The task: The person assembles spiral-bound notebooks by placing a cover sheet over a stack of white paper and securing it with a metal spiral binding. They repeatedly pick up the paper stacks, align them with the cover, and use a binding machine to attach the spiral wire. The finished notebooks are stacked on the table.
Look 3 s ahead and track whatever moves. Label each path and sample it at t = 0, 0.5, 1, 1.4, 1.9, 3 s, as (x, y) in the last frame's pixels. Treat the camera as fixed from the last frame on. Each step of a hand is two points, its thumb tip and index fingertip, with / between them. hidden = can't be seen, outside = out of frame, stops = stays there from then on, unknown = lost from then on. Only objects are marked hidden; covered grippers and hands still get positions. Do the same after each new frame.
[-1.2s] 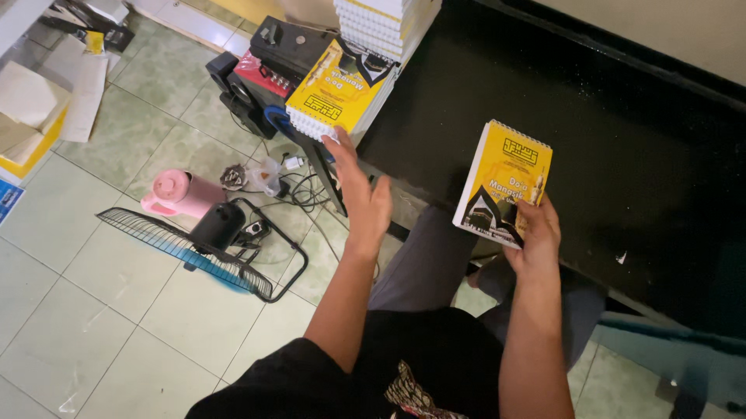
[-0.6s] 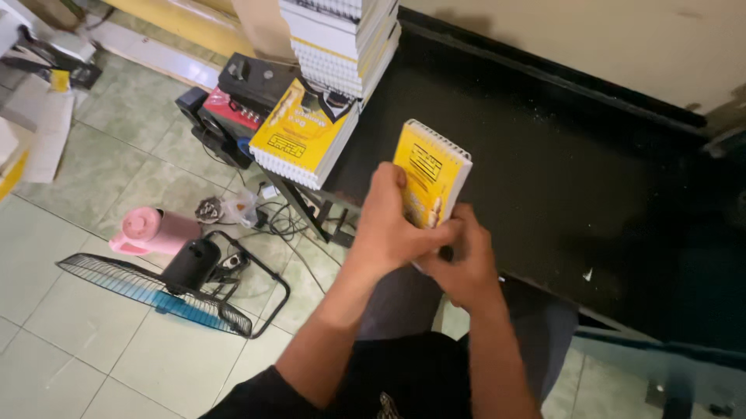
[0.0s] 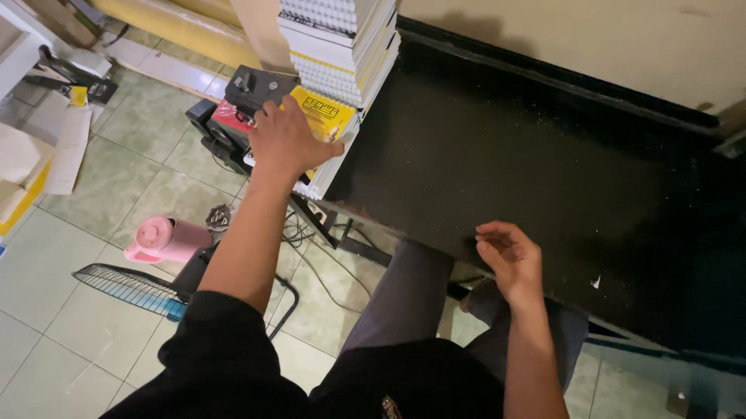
yellow-covered spiral notebook: (310, 133) (316, 127) (332, 128) hidden hidden hidden
left hand: (348, 156)/(289, 114) (349, 158)/(292, 118) (430, 181)/(407, 139) unknown
right hand: (480, 250)/(484, 236) (480, 247)/(483, 236) (702, 296)/(709, 278) unknown

